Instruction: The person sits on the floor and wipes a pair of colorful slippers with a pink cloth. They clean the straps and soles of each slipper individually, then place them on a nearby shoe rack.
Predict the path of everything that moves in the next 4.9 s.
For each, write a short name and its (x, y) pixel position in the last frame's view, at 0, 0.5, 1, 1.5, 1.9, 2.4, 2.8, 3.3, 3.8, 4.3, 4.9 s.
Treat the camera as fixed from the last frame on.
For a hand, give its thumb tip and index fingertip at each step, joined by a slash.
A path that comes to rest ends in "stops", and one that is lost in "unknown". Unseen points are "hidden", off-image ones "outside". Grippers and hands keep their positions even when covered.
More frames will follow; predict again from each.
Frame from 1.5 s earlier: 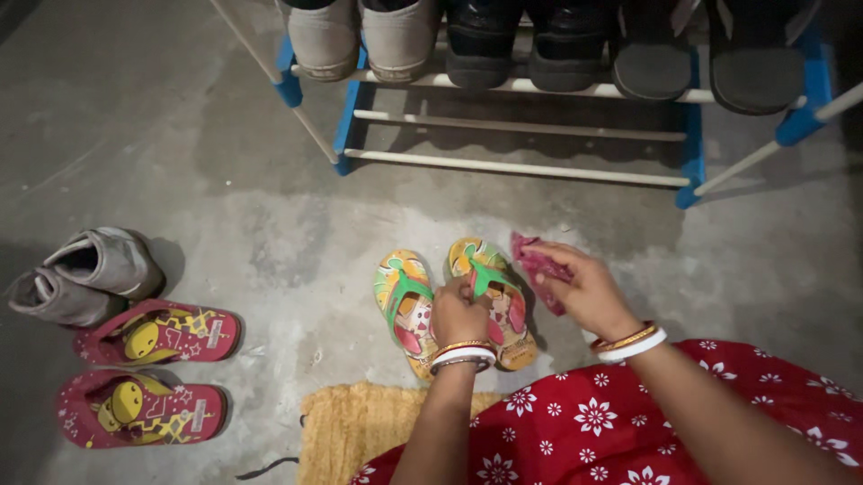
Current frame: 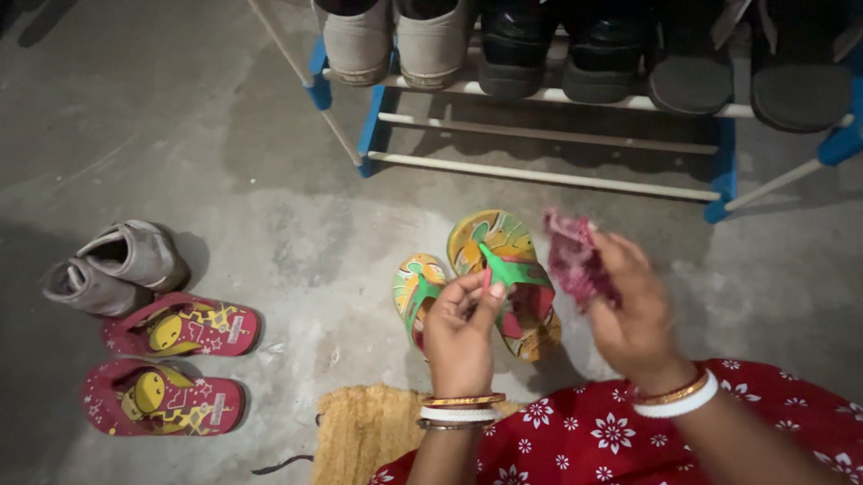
yellow slipper with green strap: (506, 280) (497, 287) (501, 292) (512, 303) (527, 307) (535, 307) (499, 279) (496, 265) (516, 278) stops
pink cloth: (576, 260) (570, 253) (550, 272) (538, 264) (544, 248) (549, 258) (569, 272) (558, 285) (568, 258) (564, 252) (559, 254)
left hand: (496, 289)/(492, 277) (485, 291)/(482, 276) (475, 286)/(476, 272) (486, 286)/(487, 269) (514, 300)/(513, 283) (535, 315)/(531, 298) (496, 288)/(489, 270) (485, 281)/(483, 267) (509, 294)/(504, 278) (509, 293)/(505, 274) (492, 289)/(483, 270)
right hand: (605, 291)/(593, 232) (600, 278)/(579, 236) (573, 280)/(548, 272) (570, 280)/(543, 266) (575, 278)/(547, 240) (572, 283)/(551, 247) (590, 281)/(557, 240) (576, 290)/(547, 256) (578, 277)/(565, 233) (582, 280)/(573, 234) (579, 280)/(565, 240)

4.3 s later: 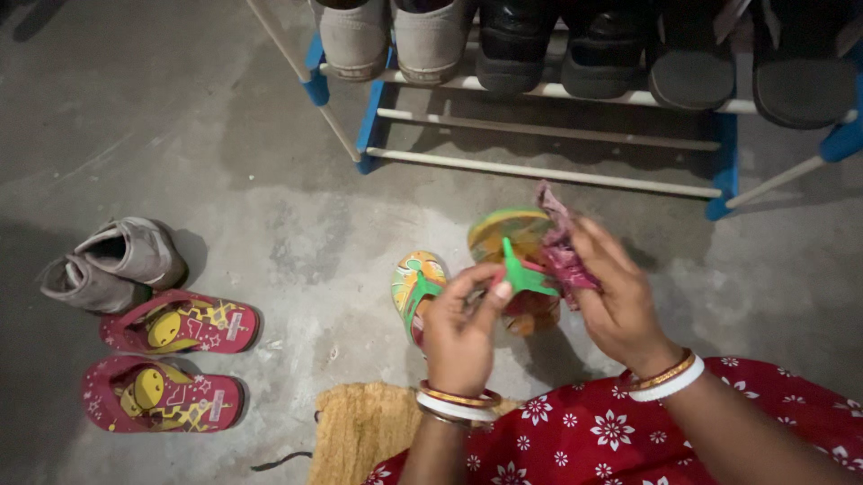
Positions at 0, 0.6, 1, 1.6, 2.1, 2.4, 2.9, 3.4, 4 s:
yellow slipper with green strap: (518, 271) (512, 269) (496, 266) (479, 261) (478, 249) (494, 248) (495, 260) (454, 234) (443, 231)
pink cloth: (562, 247) (558, 249) (574, 253) (566, 258) (562, 257) (514, 268) (554, 265) (560, 249) (535, 250)
left hand: (506, 289)/(503, 269) (490, 285)/(481, 265) (484, 283)/(479, 266) (470, 275)/(463, 259) (462, 269)/(455, 254) (496, 284)/(497, 262) (496, 281)/(489, 261) (443, 251)/(437, 235) (433, 247)/(425, 222)
right hand: (581, 275)/(571, 228) (578, 276)/(564, 235) (599, 267)/(573, 228) (602, 274)/(566, 228) (591, 272)/(557, 224) (547, 299)/(511, 268) (584, 292)/(555, 244) (594, 266)/(559, 211) (563, 265)/(530, 207)

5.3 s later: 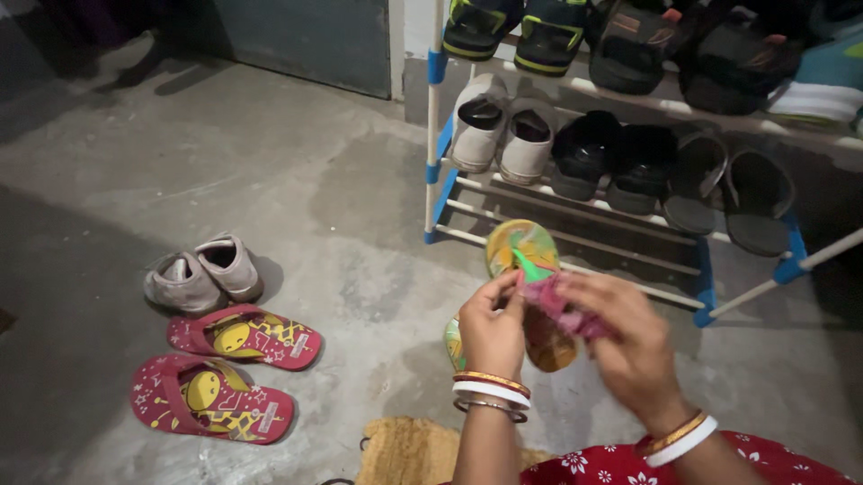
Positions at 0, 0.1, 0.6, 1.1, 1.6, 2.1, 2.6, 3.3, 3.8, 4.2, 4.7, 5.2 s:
yellow slipper with green strap: (531, 290) (539, 293) (577, 264) (590, 281) (585, 332) (605, 331) (602, 326) (606, 322) (600, 309) (576, 292) (591, 303) (604, 318)
pink cloth: (562, 304) (579, 288) (637, 274) (697, 256) (620, 315) (641, 292) (643, 273) (648, 272) (646, 270) (649, 288) (639, 301) (635, 289)
left hand: (524, 283)/(522, 269) (533, 296)/(527, 280) (510, 265)/(522, 276) (549, 297)/(552, 305) (582, 330)/(553, 334) (564, 326)/(573, 353) (555, 325)/(577, 339) (557, 321)/(592, 337) (549, 316)/(589, 330) (523, 306)/(562, 316) (540, 313)/(572, 325) (565, 324)/(589, 340)
right hand: (603, 335)/(566, 290) (591, 304)/(581, 254) (621, 276)/(635, 243) (690, 267)/(706, 231) (655, 337)/(622, 303) (664, 316)/(645, 292) (664, 302)/(650, 273) (671, 303)/(652, 274) (673, 306)/(661, 266) (671, 309)/(651, 281) (657, 315)/(634, 300) (665, 310)/(636, 283)

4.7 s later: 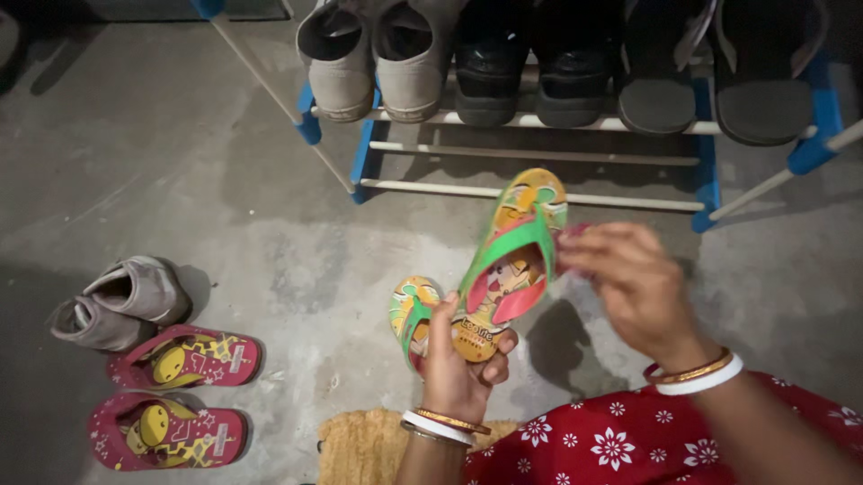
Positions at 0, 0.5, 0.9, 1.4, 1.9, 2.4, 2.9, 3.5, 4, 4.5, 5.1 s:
yellow slipper with green strap: (512, 265) (532, 281) (541, 281) (548, 274) (549, 279) (529, 295) (551, 284) (561, 277) (526, 303) (523, 324) (520, 327)
pink cloth: (573, 249) (563, 239) (560, 247) (590, 257) (585, 259) (532, 275) (590, 222) (625, 248) (551, 262) (525, 257) (519, 268)
left hand: (449, 294)/(494, 297) (480, 303)/(519, 310) (489, 306)/(512, 326) (499, 312)/(515, 325) (508, 309)/(514, 324) (509, 312)/(493, 316) (495, 310)/(521, 326) (499, 313)/(524, 320) (535, 321)/(513, 301) (526, 322)/(514, 312) (511, 317)/(507, 307)
right hand: (599, 262)/(564, 252) (607, 257)/(559, 233) (596, 270)/(557, 256) (612, 257)/(583, 237) (627, 264)/(593, 244) (568, 303)/(525, 292) (630, 233)/(591, 215) (620, 229)/(613, 198) (574, 279)/(548, 248) (550, 295)/(521, 256) (541, 297)/(520, 251)

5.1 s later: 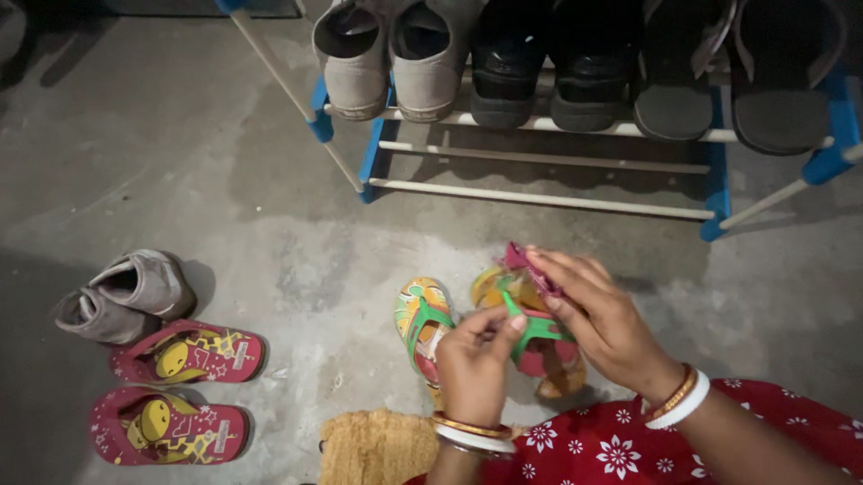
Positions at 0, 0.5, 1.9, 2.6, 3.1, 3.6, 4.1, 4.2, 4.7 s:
yellow slipper with green strap: (530, 330) (499, 287) (478, 278) (495, 276) (494, 281) (493, 279) (531, 315) (510, 294) (530, 309)
pink cloth: (531, 271) (517, 287) (532, 273) (518, 278) (569, 257) (544, 260) (539, 266) (546, 266) (543, 273)
left hand: (521, 320)/(517, 310) (468, 301)/(493, 293) (415, 297)/(475, 267) (453, 298)/(499, 278) (448, 292)/(478, 275) (450, 294)/(471, 271) (525, 331)/(517, 298) (505, 319)/(492, 285) (531, 338)/(533, 304)
right hand: (553, 301)/(534, 254) (547, 321)/(509, 293) (549, 318)/(520, 284) (541, 321)/(512, 291) (590, 275)/(573, 238) (575, 278)/(547, 240) (575, 297)/(540, 278) (587, 291)/(545, 272) (571, 287)/(546, 254)

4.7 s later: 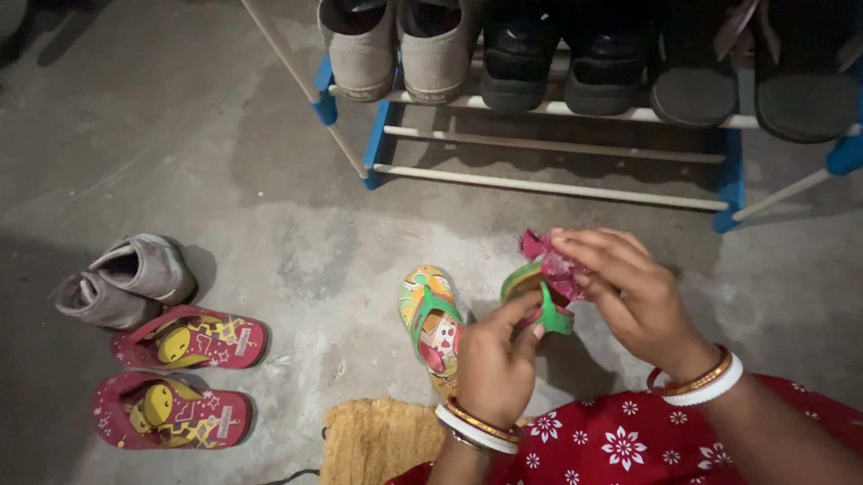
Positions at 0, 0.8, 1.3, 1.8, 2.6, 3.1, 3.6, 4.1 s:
yellow slipper with green strap: (538, 299) (504, 282) (494, 280) (496, 268) (477, 265) (476, 260) (450, 254) (456, 262)
pink cloth: (553, 263) (557, 276) (526, 280) (520, 271) (540, 265) (535, 257) (541, 262) (542, 264)
left hand: (539, 329)/(541, 294) (492, 305)/(478, 271) (486, 301)/(473, 270) (487, 292)/(513, 268) (391, 287)/(458, 251) (398, 286)/(459, 253) (354, 287)/(413, 248) (440, 282)/(426, 251)
right hand: (582, 277)/(557, 243) (568, 283)/(548, 252) (564, 303)/(529, 264) (543, 309)/(521, 265) (543, 317)/(518, 294) (543, 313)/(523, 278) (579, 289)/(548, 264) (572, 286)/(546, 265)

